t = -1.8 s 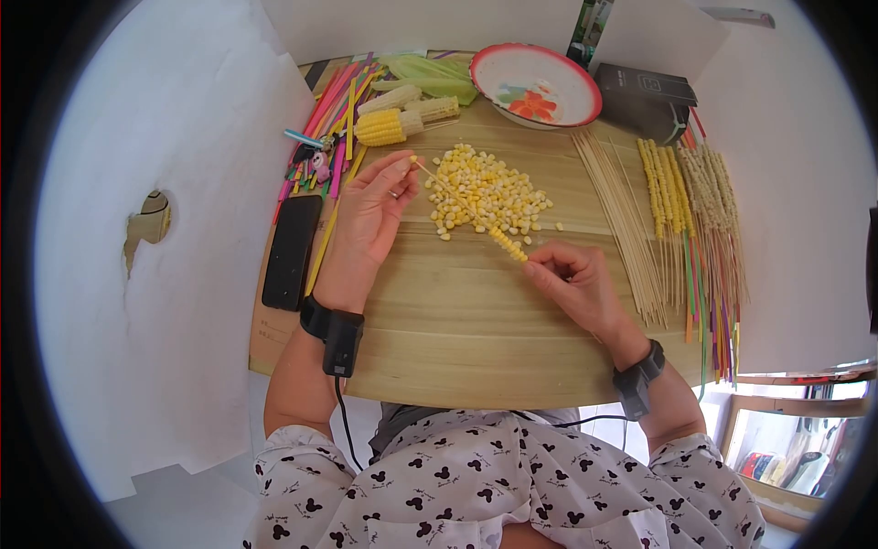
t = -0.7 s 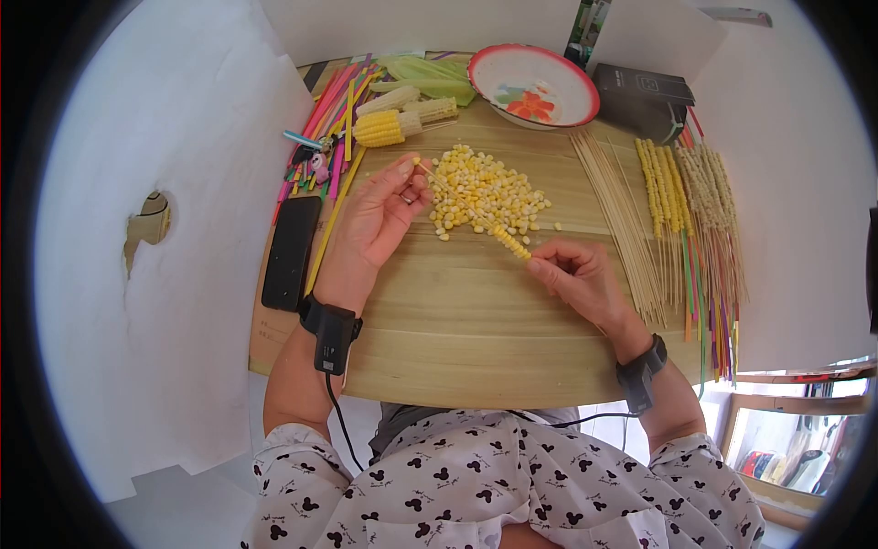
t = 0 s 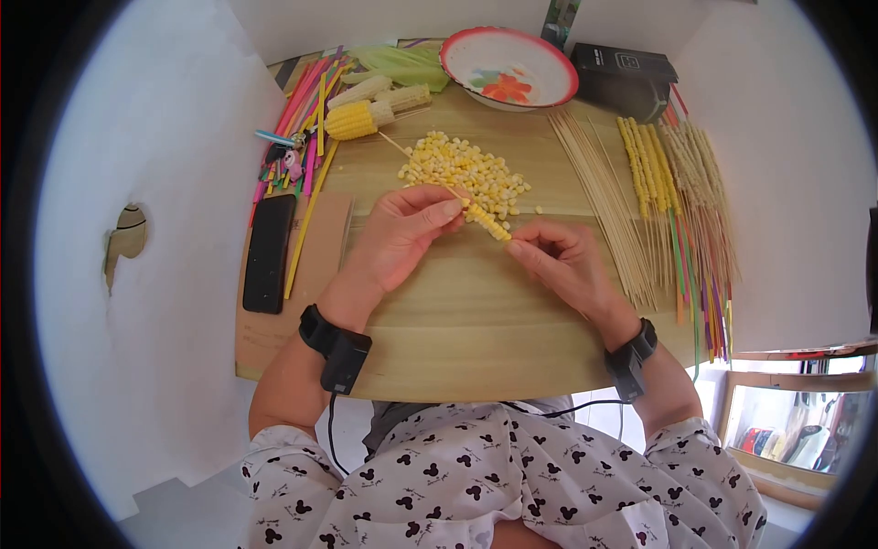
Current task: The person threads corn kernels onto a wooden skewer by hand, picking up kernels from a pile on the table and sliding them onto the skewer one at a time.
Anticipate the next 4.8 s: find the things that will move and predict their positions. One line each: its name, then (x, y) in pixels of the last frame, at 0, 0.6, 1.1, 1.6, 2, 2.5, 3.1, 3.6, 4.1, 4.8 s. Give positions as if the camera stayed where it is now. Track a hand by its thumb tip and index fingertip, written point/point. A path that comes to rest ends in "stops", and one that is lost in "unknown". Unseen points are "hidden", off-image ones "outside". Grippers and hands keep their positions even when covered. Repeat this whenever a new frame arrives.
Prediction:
wooden skewer with corn kernels: (488, 222) (504, 205) (497, 213) (488, 224) (482, 232) (482, 232) (481, 233) (483, 230) (490, 219) (497, 214)
yellow corn kernel: hidden hidden (406, 205) (399, 167) (384, 156) (383, 156) (385, 157) (403, 163) (467, 202) hidden
left hand: (447, 205)/(458, 193) (393, 183)/(395, 175) (403, 210)/(403, 200) (395, 173)/(394, 165) (382, 164)/(380, 149) (378, 165)/(377, 153) (379, 168)/(379, 155) (399, 171)/(397, 156) (456, 208)/(462, 190) (421, 199)/(419, 192)
right hand: (514, 249)/(517, 255) (525, 229)/(523, 238) (517, 238)/(517, 246) (512, 249)/(516, 257) (507, 255)/(511, 264) (506, 256)/(511, 263) (504, 257)/(508, 262) (505, 254)/(508, 262) (510, 242)/(512, 253) (515, 237)/(516, 245)

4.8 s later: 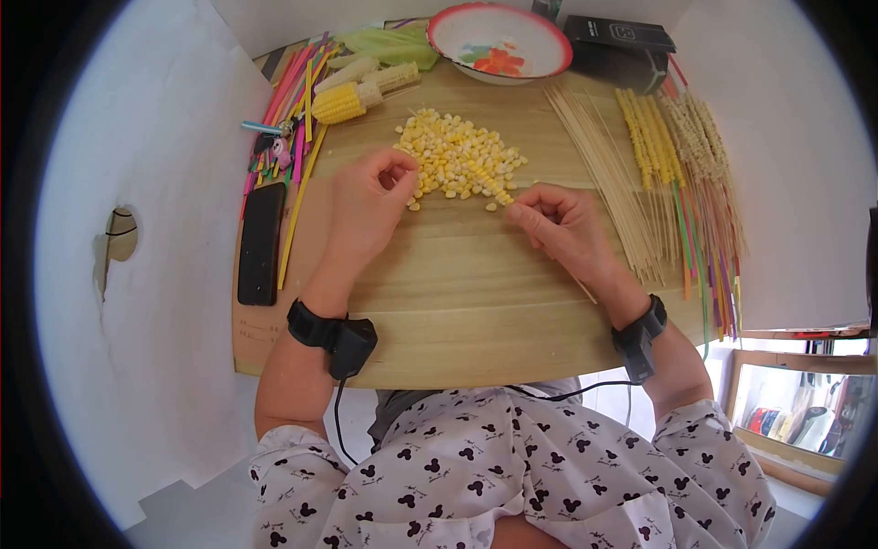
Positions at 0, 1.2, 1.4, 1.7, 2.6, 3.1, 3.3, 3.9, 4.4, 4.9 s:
wooden skewer with corn kernels: (492, 188) (479, 205) (478, 206) (478, 207) (479, 206) (479, 207) (480, 205) (482, 203) stops
yellow corn kernel: hidden (380, 137) (379, 135) (376, 135) (368, 131) (368, 128) (367, 128) (372, 129) (392, 137) (451, 174)
left hand: (413, 178)/(410, 171) (373, 150)/(373, 138) (367, 145)/(370, 136) (360, 138)/(366, 134) (352, 140)/(362, 131) (353, 140)/(362, 129) (352, 139)/(361, 129) (358, 138)/(367, 131) (380, 146)/(389, 141) (437, 176)/(442, 167)
right hand: (513, 212)/(514, 221) (508, 231)/(511, 241) (506, 232)/(511, 240) (506, 232)/(510, 240) (505, 230)/(509, 239) (506, 231)/(511, 239) (507, 231)/(513, 237) stops

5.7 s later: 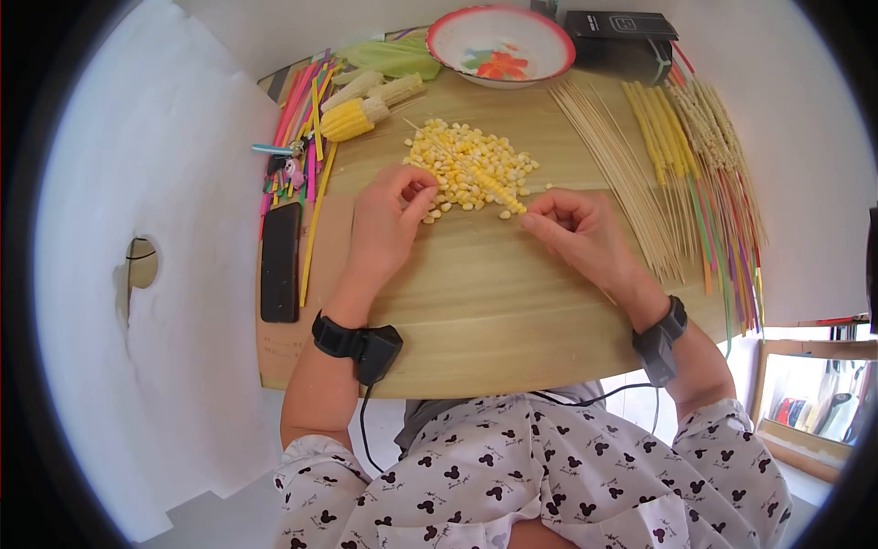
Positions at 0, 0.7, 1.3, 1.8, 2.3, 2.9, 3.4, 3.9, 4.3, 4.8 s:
wooden skewer with corn kernels: (503, 196) (500, 200) (498, 206) (488, 217) stops
yellow corn kernel: hidden (427, 196) (410, 172) (372, 147) stops
left hand: (432, 193)/(428, 185) (425, 201)/(420, 187) (401, 173)/(405, 161) (362, 158)/(365, 144) (361, 156)/(363, 144) (363, 156)/(365, 143) (360, 157)/(362, 143) (362, 158)/(363, 144) stops
right hand: (527, 221)/(531, 230) (526, 225)/(530, 234) (525, 231)/(529, 238) (518, 241)/(524, 248) stops

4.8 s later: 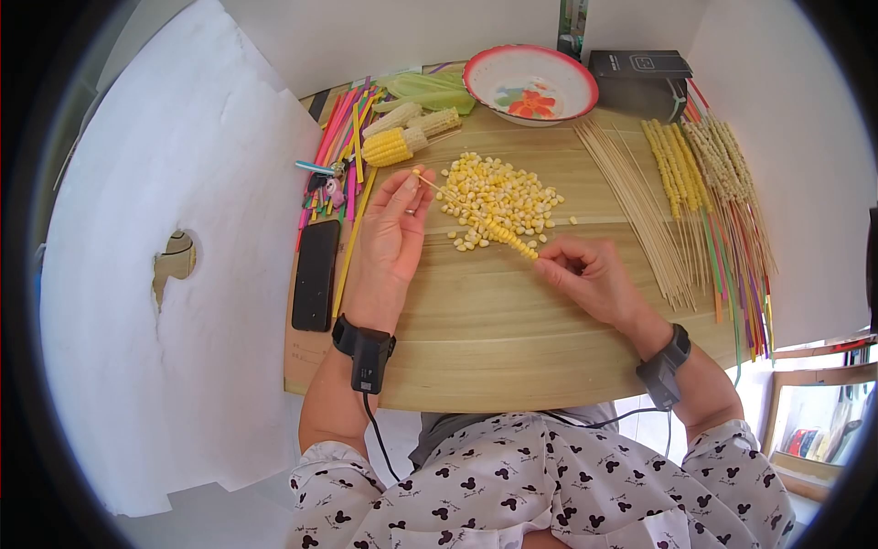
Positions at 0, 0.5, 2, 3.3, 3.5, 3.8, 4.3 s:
wooden skewer with corn kernels: (514, 243) (514, 243) (515, 241) (534, 219) (543, 210) (540, 216) (535, 218)
left hand: (410, 184)/(409, 172) (414, 184)/(408, 170) (418, 185)/(417, 172) (472, 208)/(477, 196) (480, 224)/(483, 213) (492, 238)/(499, 224) (473, 218)/(472, 208)
right hand: (542, 267)/(546, 270) (541, 267)/(545, 270) (542, 265)/(546, 268) (556, 245)/(559, 253) (562, 238)/(565, 247) (557, 244)/(558, 250) (555, 247)/(561, 254)

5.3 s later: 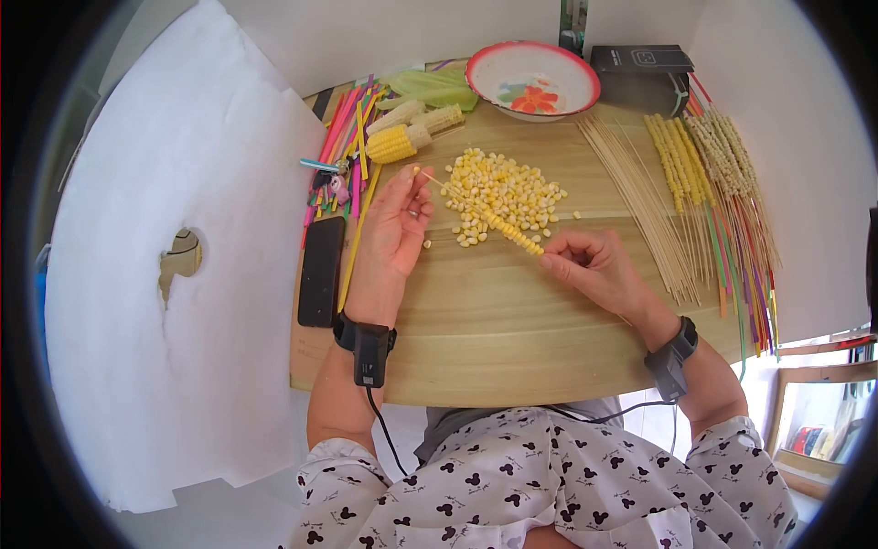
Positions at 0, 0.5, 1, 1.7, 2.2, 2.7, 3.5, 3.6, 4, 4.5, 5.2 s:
wooden skewer with corn kernels: (520, 239) (519, 239) (519, 238) (521, 237) (521, 236) (523, 236) (527, 229) (532, 219) (541, 211) (536, 218) (523, 240)
yellow corn kernel: (416, 169) (418, 170) (418, 170) (424, 171) (425, 172) (429, 172) (489, 200) hidden hidden hidden hidden
yellow corn kernel: hidden hidden hidden hidden hidden hidden hidden hidden (515, 233) (487, 203) (425, 177)
left hand: (406, 176)/(416, 167) (407, 176)/(418, 169) (407, 175)/(418, 168) (414, 177)/(421, 167) (415, 178)/(423, 168) (419, 180)/(429, 172) (478, 209)/(484, 195) (476, 204)/(481, 195) (504, 240)/(509, 228) (482, 213)/(482, 203) (423, 183)/(426, 173)
right hand: (546, 262)/(550, 269) (544, 262)/(549, 269) (544, 260)/(550, 266) (545, 259)/(551, 265) (546, 259)/(551, 264) (549, 259)/(554, 265) (552, 253)/(557, 260) (555, 245)/(559, 254) (560, 238)/(566, 248) (558, 244)/(563, 254) (549, 263)/(554, 269)

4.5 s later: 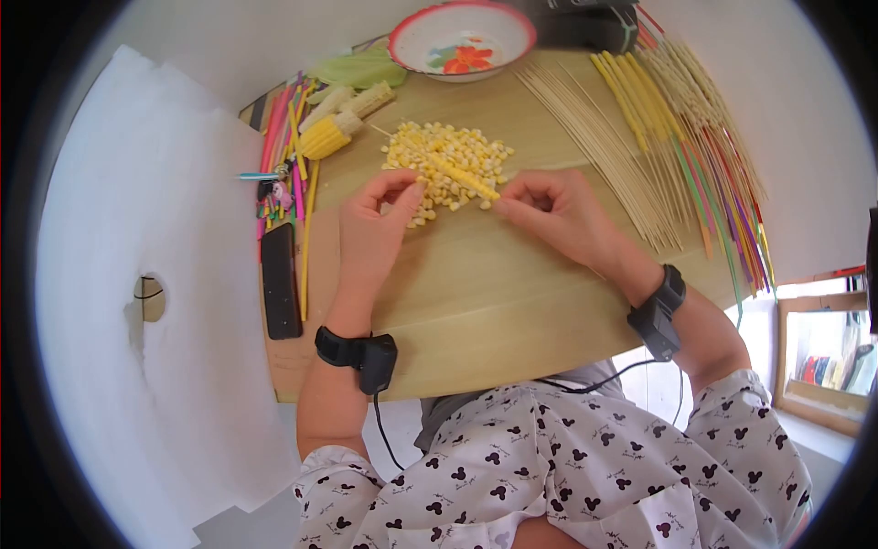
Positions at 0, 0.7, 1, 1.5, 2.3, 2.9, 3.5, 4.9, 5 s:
wooden skewer with corn kernels: (475, 184) (464, 210) (463, 211) (464, 209) (466, 206) (464, 209) stops
yellow corn kernel: (421, 178) (353, 165) (353, 167) (354, 191) (360, 173) (349, 165) stops
left hand: (417, 190)/(417, 179) (352, 171)/(354, 160) (350, 174)/(355, 161) (341, 175)/(353, 159) (355, 176)/(358, 161) (349, 173)/(344, 157) stops
right hand: (503, 209)/(513, 218) (496, 230)/(504, 236) (497, 231)/(503, 235) (495, 230)/(502, 236) (496, 225)/(504, 232) (496, 229)/(504, 235) stops

